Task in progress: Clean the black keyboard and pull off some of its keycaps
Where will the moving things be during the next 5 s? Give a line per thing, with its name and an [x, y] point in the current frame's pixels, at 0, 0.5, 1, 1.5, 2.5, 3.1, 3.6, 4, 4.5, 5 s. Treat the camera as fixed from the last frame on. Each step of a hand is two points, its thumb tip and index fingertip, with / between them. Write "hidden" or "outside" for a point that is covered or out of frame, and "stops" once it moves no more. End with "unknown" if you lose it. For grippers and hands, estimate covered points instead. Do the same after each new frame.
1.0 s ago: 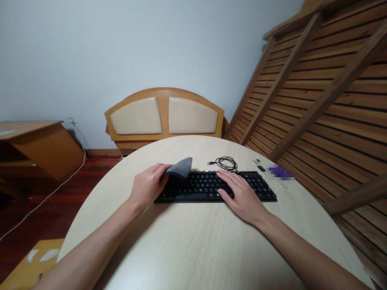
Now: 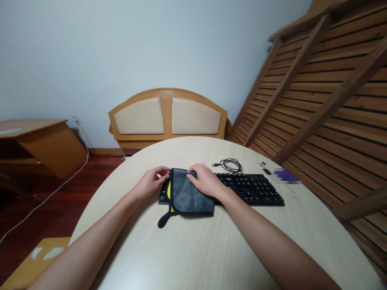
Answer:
left hand: [171, 174]/[173, 172] [173, 177]/[169, 178] [173, 179]/[166, 178] [170, 181]/[167, 175] [178, 181]/[174, 185] [177, 178]/[176, 180] [176, 177]/[174, 182] [169, 185]/[175, 186] [171, 181]/[170, 183] [175, 188]/[170, 187]
right hand: [188, 174]/[187, 173] [183, 178]/[183, 175] [178, 195]/[180, 187] [187, 197]/[182, 196] [188, 220]/[186, 199] [192, 215]/[194, 212] [185, 218]/[184, 215] [189, 212]/[188, 212] [182, 211]/[185, 213] [199, 180]/[194, 176]

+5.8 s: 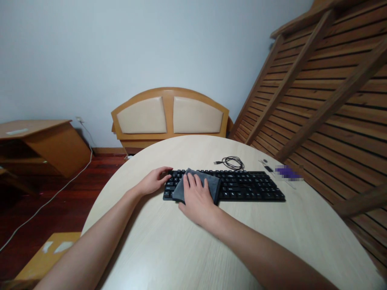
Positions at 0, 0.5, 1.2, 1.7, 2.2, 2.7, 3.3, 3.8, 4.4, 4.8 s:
gray and yellow cleaning cloth: [197, 188] [188, 176] [183, 185] [187, 171] [183, 176] [181, 186] [196, 179] [198, 177] [216, 177] [218, 181]
right hand: [180, 202]/[182, 176] [186, 182]/[175, 169] [172, 200]/[165, 189] [185, 170]/[179, 162] [171, 184]/[166, 177] [173, 204]/[166, 195] [182, 186]/[176, 175] [193, 184]/[182, 174] [199, 185]/[204, 177] [201, 182]/[207, 168]

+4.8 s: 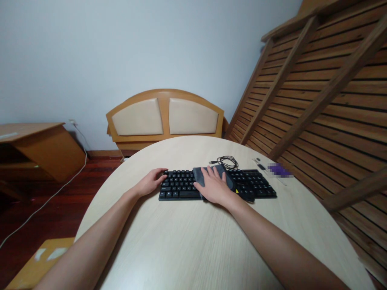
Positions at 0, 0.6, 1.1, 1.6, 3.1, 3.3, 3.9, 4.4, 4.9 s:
gray and yellow cleaning cloth: [213, 180] [201, 176] [190, 187] [217, 190] [247, 181] [246, 184] [213, 188] [234, 181] [206, 191]
left hand: [168, 175]/[169, 171] [167, 173]/[171, 171] [167, 173]/[171, 170] [168, 173]/[170, 170] [179, 183]/[178, 171] stops
right hand: [196, 181]/[202, 168] [190, 178]/[185, 173] [183, 196]/[167, 191] [221, 203]/[196, 198] [238, 184]/[225, 173] [237, 184]/[226, 175] [194, 187]/[194, 177] [229, 179]/[222, 175] [202, 193]/[191, 184]

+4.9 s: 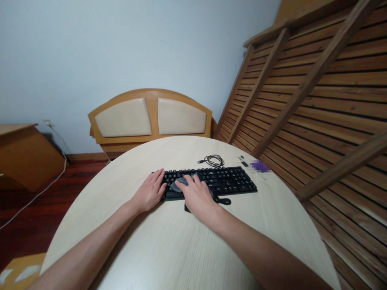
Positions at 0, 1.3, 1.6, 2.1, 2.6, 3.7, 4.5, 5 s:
gray and yellow cleaning cloth: [192, 189] [249, 186] [258, 203] [240, 188] [254, 212] [281, 226] [261, 218] [249, 194]
black keyboard: [204, 183] [203, 184] [203, 186] [204, 191] [204, 193] stops
left hand: [166, 184]/[165, 172] [166, 183]/[165, 172] [164, 184]/[166, 172] [174, 197]/[174, 175] [175, 206]/[174, 176] stops
right hand: [188, 192]/[177, 184] [253, 188]/[239, 175] [263, 202]/[245, 188] [242, 186]/[229, 176] [256, 213]/[237, 197] [274, 208]/[257, 201] [263, 208]/[247, 195] [253, 195]/[235, 183]

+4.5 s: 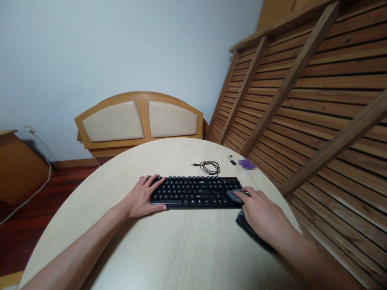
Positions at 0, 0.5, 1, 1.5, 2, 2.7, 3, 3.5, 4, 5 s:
gray and yellow cleaning cloth: [247, 213] [236, 190] [231, 186] [232, 204] [223, 192] [224, 221] [212, 200] [210, 208] [205, 194] [204, 221]
right hand: [248, 202]/[234, 192] [239, 191]/[224, 181] [229, 180]/[218, 175] [229, 199]/[217, 191] [225, 187]/[214, 181] [227, 216]/[214, 202] [211, 189]/[201, 182] [205, 203]/[197, 193] [202, 184]/[192, 180] [197, 199]/[195, 192]

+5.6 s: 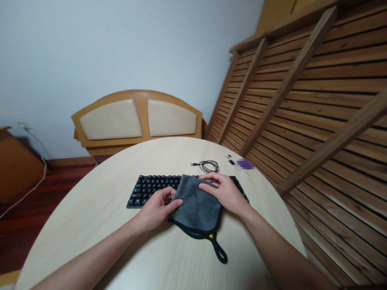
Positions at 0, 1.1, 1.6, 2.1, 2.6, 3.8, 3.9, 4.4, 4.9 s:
gray and yellow cleaning cloth: [197, 206] [190, 189] [188, 191] [193, 188] [197, 189] [204, 199] [210, 202] [251, 169] [263, 179]
left hand: [185, 201]/[180, 203] [178, 196]/[176, 177] [173, 192]/[174, 189] [174, 190]/[175, 181] [171, 198]/[172, 179] [174, 203]/[174, 182] stops
right hand: [199, 185]/[197, 180] [205, 180]/[206, 168] [203, 192]/[199, 185] [205, 188]/[206, 180] [197, 206]/[191, 183] [208, 206]/[193, 194] [214, 210]/[196, 198] [249, 166]/[246, 153] [260, 171]/[254, 170]

